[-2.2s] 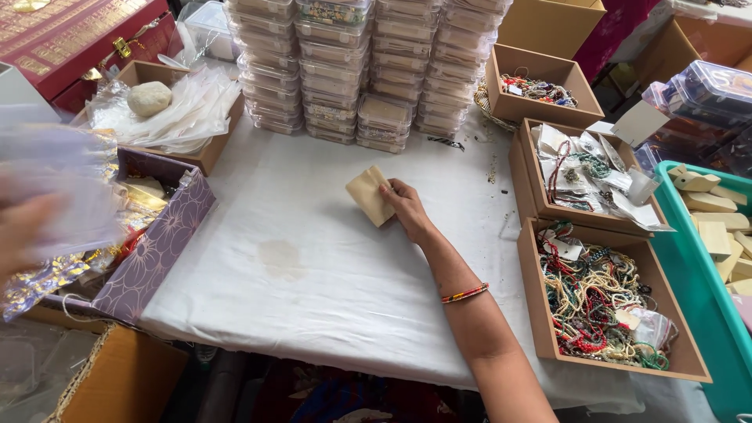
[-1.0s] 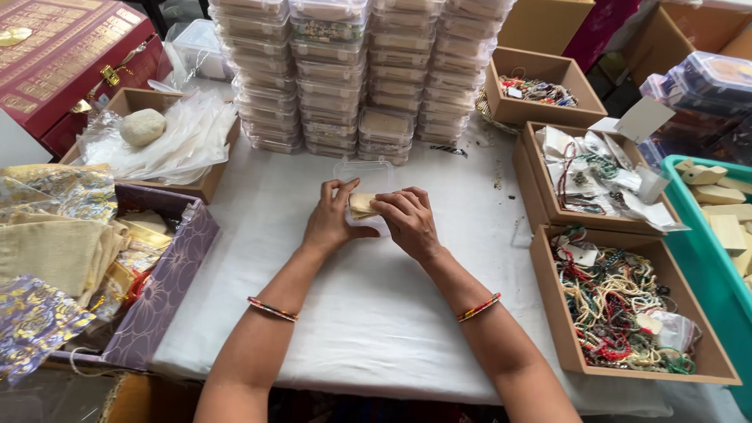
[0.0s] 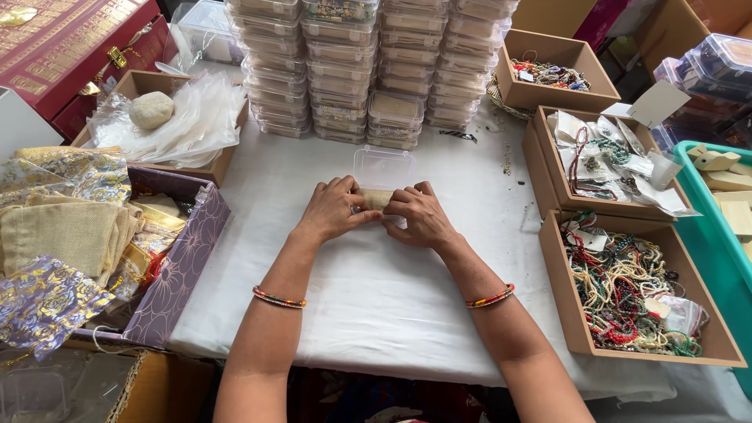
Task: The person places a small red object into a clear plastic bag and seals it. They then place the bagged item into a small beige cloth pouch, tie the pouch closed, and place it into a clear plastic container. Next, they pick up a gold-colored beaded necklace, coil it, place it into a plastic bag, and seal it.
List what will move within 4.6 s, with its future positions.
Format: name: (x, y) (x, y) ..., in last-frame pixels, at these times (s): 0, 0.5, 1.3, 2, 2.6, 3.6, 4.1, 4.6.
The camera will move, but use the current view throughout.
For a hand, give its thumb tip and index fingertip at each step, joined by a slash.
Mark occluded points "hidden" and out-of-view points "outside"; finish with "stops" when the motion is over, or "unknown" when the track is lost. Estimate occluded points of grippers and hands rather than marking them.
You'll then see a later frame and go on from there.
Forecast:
small beige cloth pouch: (375, 200) (383, 212) (380, 208) (380, 207) (405, 106) (394, 95) stops
clear plastic lidded container: (380, 199) (383, 210) (380, 208) (380, 207) (405, 106) (394, 97) stops
left hand: (379, 221)/(365, 213) (362, 188)/(357, 179) (368, 236)/(368, 197) (365, 233)/(368, 196) (373, 205)/(362, 187) (371, 216)/(361, 193) (371, 219)/(361, 192) (371, 222)/(360, 193)
right hand: (388, 223)/(389, 214) (435, 175)/(414, 174) (390, 234)/(385, 205) (391, 231)/(383, 204) (415, 127)/(428, 107) (542, 177)/(549, 150) (635, 264)/(629, 245) (642, 278)/(644, 268)

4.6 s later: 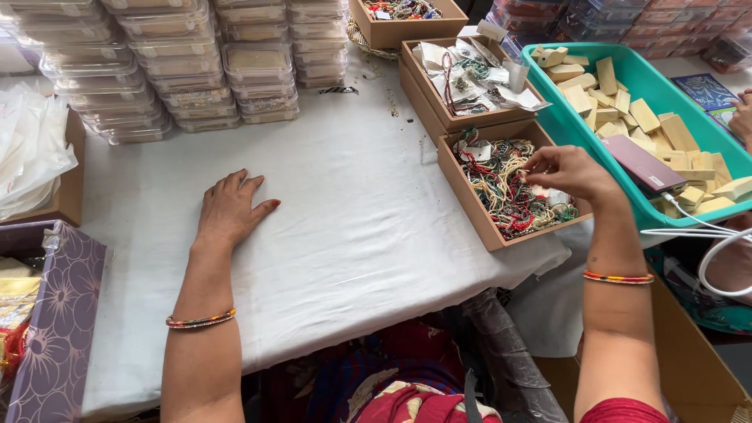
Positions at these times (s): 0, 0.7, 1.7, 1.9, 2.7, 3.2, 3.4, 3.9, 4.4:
gold beaded necklace: hidden (516, 157) (313, 247) (312, 246) (295, 239) stops
gold beaded necklace: hidden hidden hidden hidden hidden hidden hidden (497, 188) (507, 144)
dark green beaded strand: hidden hidden hidden hidden (518, 153) (520, 137) (524, 126) hidden hidden
left hand: (281, 205)/(260, 179) (279, 206)/(260, 181) (316, 226)/(304, 207) (312, 224)/(306, 217) (293, 205)/(282, 183) (304, 225)/(296, 211) (298, 215)/(293, 209) (284, 199)/(280, 196) (301, 216)/(287, 201)
right hand: (528, 178)/(527, 169) (531, 141)/(536, 138) (524, 165)/(532, 158) (546, 149)/(550, 141) (529, 150)/(531, 143) (532, 136)/(537, 135) (548, 121)/(556, 117) (492, 186)/(495, 182) (531, 123)/(530, 118)

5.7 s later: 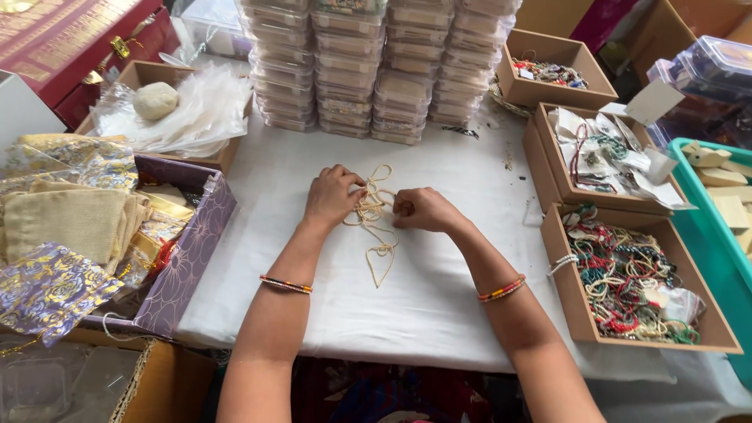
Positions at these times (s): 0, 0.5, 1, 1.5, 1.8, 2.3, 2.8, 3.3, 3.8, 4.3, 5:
gold beaded necklace: (380, 249) (380, 249) (380, 249) (380, 249) (380, 249) (380, 249) (380, 249) (380, 224) (376, 214) (380, 224) (383, 217)
gold beaded necklace: (371, 200) (381, 195) (379, 193) (408, 190) (389, 201) (392, 202) (357, 192) (355, 190) (364, 186) (362, 207) (367, 202)
left hand: (365, 192)/(362, 185) (384, 211)/(378, 205) (349, 162)/(348, 160) (284, 142)/(284, 138) (376, 179)/(380, 171) (393, 186)/(395, 182) (309, 146)/(306, 134) (304, 144)/(303, 135) (343, 151)/(349, 147) (385, 182)/(393, 182) (393, 188)/(403, 175)
right hand: (396, 224)/(399, 211) (407, 195)/(411, 184) (429, 175)/(435, 168) (487, 158)/(492, 157) (400, 189)/(406, 177) (405, 185)/(409, 177) (396, 200)/(397, 193) (404, 248)/(400, 238) (401, 263)/(400, 259) (390, 200)/(389, 197) (401, 184)/(406, 167)

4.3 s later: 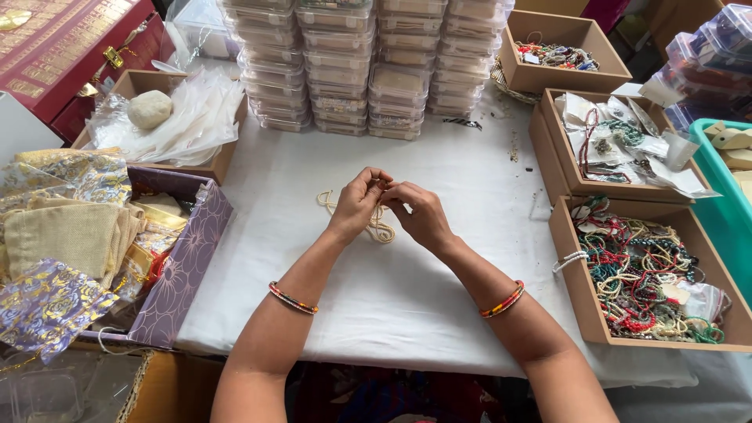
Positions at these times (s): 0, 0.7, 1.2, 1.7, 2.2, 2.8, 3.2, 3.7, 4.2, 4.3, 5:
gold beaded necklace: (378, 226) (380, 218) (358, 179) (365, 181) (369, 192) (390, 189) (403, 195) (390, 199) (377, 195) (377, 192) (388, 192)
gold beaded necklace: (358, 209) (362, 204) (358, 179) (365, 181) (369, 192) (390, 189) (403, 195) (390, 199) (377, 195) (377, 192) (388, 192)
left hand: (382, 182)/(390, 182) (389, 188)/(399, 174) (291, 144)/(291, 127) (287, 164)/(286, 152) (306, 159)/(308, 143) (357, 168)/(359, 145) (374, 179)/(399, 182) (384, 195)/(384, 214) (363, 172)/(375, 183) (373, 178)/(379, 182) (382, 180)/(387, 204)
right hand: (386, 201)/(384, 198) (397, 184)/(401, 166) (394, 191)/(383, 199) (430, 175)/(434, 184) (387, 204)/(397, 167) (390, 190)/(389, 200) (384, 216)/(394, 213) (393, 202)/(395, 195) (372, 215)/(386, 212) (372, 215)/(386, 212) (395, 178)/(395, 184)

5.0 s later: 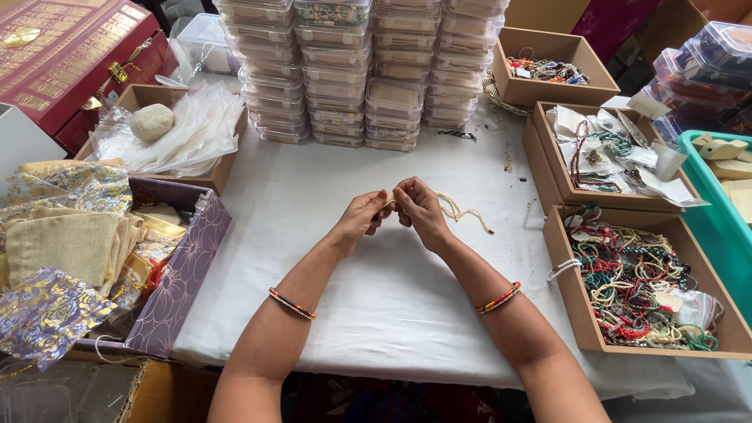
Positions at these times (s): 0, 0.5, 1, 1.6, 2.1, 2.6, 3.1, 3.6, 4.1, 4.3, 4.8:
gold beaded necklace: (391, 202) (389, 196) (368, 182) (390, 207) (367, 188) (380, 188) (378, 191) (381, 205) (375, 192) (360, 184) (377, 200)
gold beaded necklace: (391, 202) (389, 196) (368, 182) (390, 207) (367, 188) (380, 188) (378, 191) (381, 205) (375, 192) (360, 184) (377, 200)
left hand: (385, 190)/(390, 214) (376, 185)/(392, 204) (360, 176)/(376, 176) (384, 195)/(393, 212) (355, 173)/(375, 175) (381, 189)/(387, 190) (380, 193)/(378, 195) (387, 199)/(383, 214) (370, 185)/(377, 203) (355, 178)/(366, 191) (372, 189)/(380, 204)
right hand: (398, 188)/(398, 194) (403, 189)/(403, 187) (373, 215)/(378, 204) (399, 189)/(400, 190) (373, 216)/(376, 211) (383, 211)/(382, 205) (380, 215)/(377, 212) (385, 201)/(383, 198) (395, 196)/(397, 194) (383, 216)/(384, 216) (379, 207)/(378, 205)

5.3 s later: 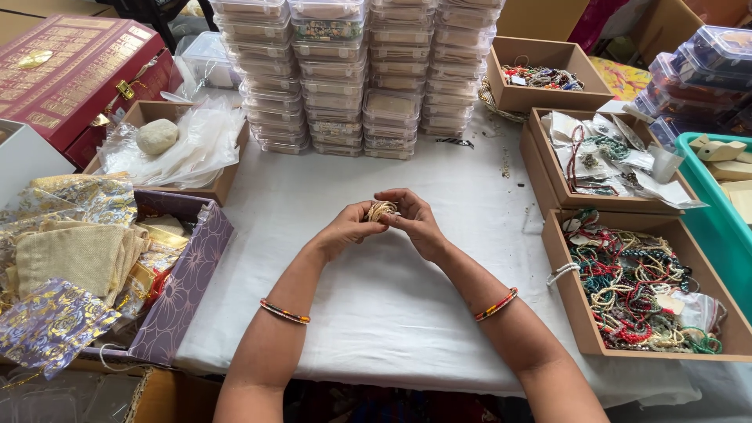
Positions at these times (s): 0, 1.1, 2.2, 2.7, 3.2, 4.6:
gold beaded necklace: (381, 211) (385, 210) (384, 211) (385, 213) (383, 216) (376, 230)
gold beaded necklace: (381, 211) (385, 210) (384, 211) (385, 213) (383, 216) (376, 230)
left hand: (386, 223)/(386, 218) (378, 209)/(377, 198) (384, 206)/(384, 194) (385, 209)/(388, 199) (383, 207)/(380, 206) (187, 75)/(177, 59)
right hand: (384, 216)/(381, 198) (388, 205)/(384, 200) (396, 201)/(382, 202) (398, 202)/(391, 204) (399, 200)/(381, 202) (374, 220)/(367, 212)

